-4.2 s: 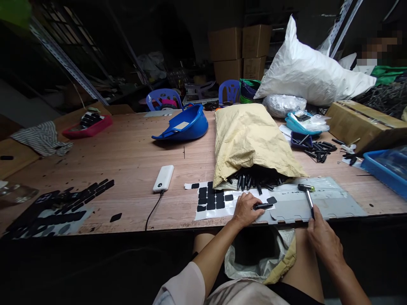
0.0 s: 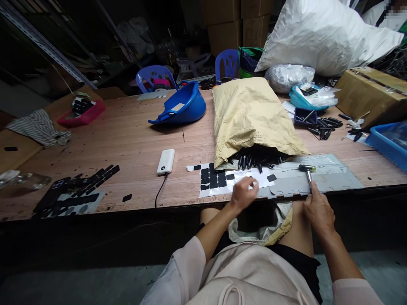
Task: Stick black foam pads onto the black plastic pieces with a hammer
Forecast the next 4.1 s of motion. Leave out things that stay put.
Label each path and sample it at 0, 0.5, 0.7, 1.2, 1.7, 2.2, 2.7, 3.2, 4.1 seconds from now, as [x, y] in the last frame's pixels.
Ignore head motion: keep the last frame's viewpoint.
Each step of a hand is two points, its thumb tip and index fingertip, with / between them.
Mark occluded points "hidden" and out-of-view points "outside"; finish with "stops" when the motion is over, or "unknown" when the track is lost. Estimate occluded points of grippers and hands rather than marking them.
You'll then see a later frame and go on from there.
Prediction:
small mallet hammer: [309, 178] [309, 178] [308, 177] [309, 183] [280, 195] [277, 195] [286, 189] [305, 181] [305, 181]
black plastic piece: hidden [239, 162] [247, 173] [263, 181] [262, 182] [261, 182] [263, 182] [262, 182] hidden
left hand: [255, 184]/[258, 186] [238, 166]/[238, 165] [246, 175]/[246, 172] [262, 186]/[261, 181] [263, 185]/[262, 181] [263, 185]/[262, 181] [263, 186]/[263, 182] [263, 185]/[263, 181] [257, 185]/[260, 186]
right hand: [308, 192]/[312, 182] [308, 193]/[311, 182] [308, 193]/[311, 182] [303, 195]/[308, 185] [280, 207]/[277, 197] [279, 206]/[277, 194] [285, 200]/[285, 188] [305, 196]/[307, 185] [304, 195]/[306, 185]

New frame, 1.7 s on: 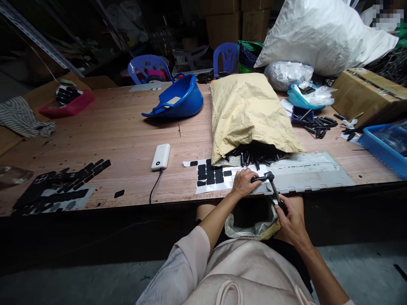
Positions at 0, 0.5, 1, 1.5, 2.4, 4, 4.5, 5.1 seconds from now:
small mallet hammer: [275, 191] [273, 191] [282, 185] [300, 178] [300, 178] [286, 187] [275, 189] [277, 187]
right hand: [276, 203]/[273, 194] [275, 203]/[273, 191] [281, 196]/[281, 185] [300, 192]/[302, 182] [299, 192]/[301, 182] [283, 198]/[282, 189] [274, 200]/[274, 185] [276, 196]/[276, 182]

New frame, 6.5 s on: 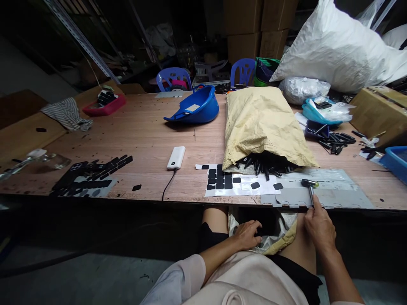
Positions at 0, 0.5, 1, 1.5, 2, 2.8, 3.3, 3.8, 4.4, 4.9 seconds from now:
small mallet hammer: [311, 193] [311, 193] [311, 194] [315, 195] [284, 203] [282, 201] [309, 195] stops
black plastic piece: hidden hidden [257, 186] [265, 190] [264, 190] [265, 190] [265, 189] [271, 228] hidden hidden
left hand: [261, 241]/[264, 230] [238, 161]/[234, 164] [255, 188]/[255, 185] [264, 193]/[264, 190] [265, 192]/[265, 189] [266, 193]/[265, 189] [266, 193]/[266, 189] [269, 230]/[269, 225] [272, 185]/[269, 183] [261, 179]/[260, 176]
right hand: [310, 205]/[313, 195] [311, 205]/[314, 195] [310, 206]/[312, 195] [310, 206]/[315, 196] [283, 211]/[283, 199] [280, 207]/[280, 196] [308, 204]/[312, 193] [306, 205]/[312, 194] stops

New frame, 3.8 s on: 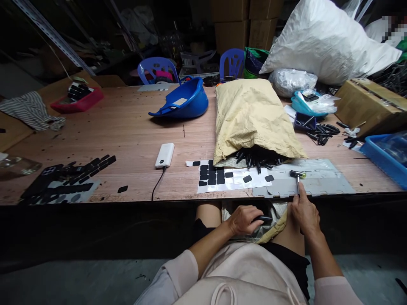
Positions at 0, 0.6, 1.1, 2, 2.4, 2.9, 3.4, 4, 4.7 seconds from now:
small mallet hammer: [298, 184] [298, 184] [297, 185] [283, 197] [274, 194] [277, 193] [302, 184] stops
black plastic piece: hidden hidden [252, 168] [259, 184] [258, 184] [260, 185] [260, 182] [267, 218] hidden
left hand: [262, 221]/[262, 216] [264, 177]/[261, 176] [253, 172]/[252, 170] [259, 188]/[259, 184] [259, 188]/[259, 185] [259, 188]/[260, 184] [260, 184]/[260, 185] [267, 221]/[265, 215] [254, 170]/[251, 169]
right hand: [296, 194]/[301, 184] [295, 194]/[301, 184] [295, 194]/[300, 184] [285, 207]/[282, 195] [279, 207]/[276, 195] [279, 204]/[277, 192] [302, 196]/[304, 185] stops

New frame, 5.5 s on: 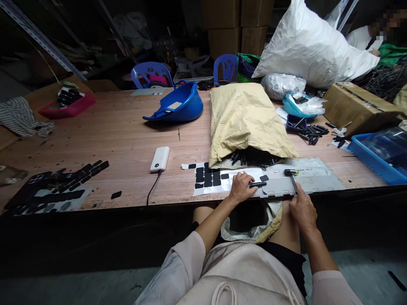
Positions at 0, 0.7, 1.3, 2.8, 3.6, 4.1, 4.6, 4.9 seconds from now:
small mallet hammer: [294, 182] [275, 194] [267, 194] [293, 184] [292, 184] [293, 184] [298, 188] [278, 192]
black plastic piece: [258, 184] [257, 184] [256, 183] [263, 206] hidden hidden hidden hidden
left hand: [255, 188]/[254, 183] [257, 187]/[256, 184] [256, 187]/[255, 184] [261, 209]/[259, 205] [239, 160]/[237, 158] [252, 183]/[252, 181] [256, 187]/[255, 183] [256, 187]/[255, 183]
right hand: [294, 194]/[296, 183] [276, 205]/[275, 193] [270, 208]/[268, 193] [292, 198]/[295, 187] [292, 198]/[294, 187] [292, 198]/[294, 187] [292, 199]/[298, 189] [278, 204]/[278, 192]

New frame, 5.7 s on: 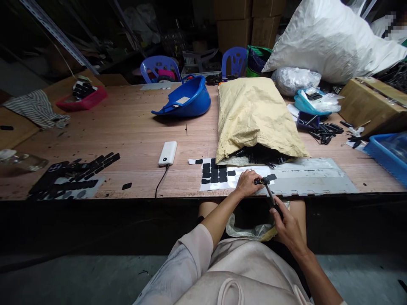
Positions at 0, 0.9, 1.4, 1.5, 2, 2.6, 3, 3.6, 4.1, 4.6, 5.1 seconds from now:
small mallet hammer: [271, 196] [297, 184] [297, 185] [297, 184] [296, 184] [294, 184] [295, 184] [276, 194] [276, 191] [290, 184] [303, 184]
black plastic piece: [259, 181] [262, 181] [266, 200] [264, 209] hidden hidden hidden hidden hidden hidden hidden
black plastic piece: hidden hidden hidden hidden hidden [263, 163] [260, 181] [261, 181] [262, 182] stops
left hand: [263, 185]/[263, 181] [262, 183]/[262, 182] [266, 203]/[265, 199] [264, 212]/[265, 207] [268, 209]/[265, 203] [261, 167]/[262, 161] [259, 185]/[260, 181] [261, 184]/[261, 180] [262, 185]/[262, 181] [262, 185]/[261, 178] [262, 182]/[262, 180]
right hand: [274, 208]/[272, 195] [297, 200]/[298, 188] [297, 200]/[298, 188] [297, 200]/[298, 188] [296, 199]/[297, 188] [295, 200]/[296, 188] [296, 200]/[297, 188] [277, 207]/[276, 194] [276, 207]/[275, 194] [289, 200]/[292, 188] [300, 197]/[305, 187]

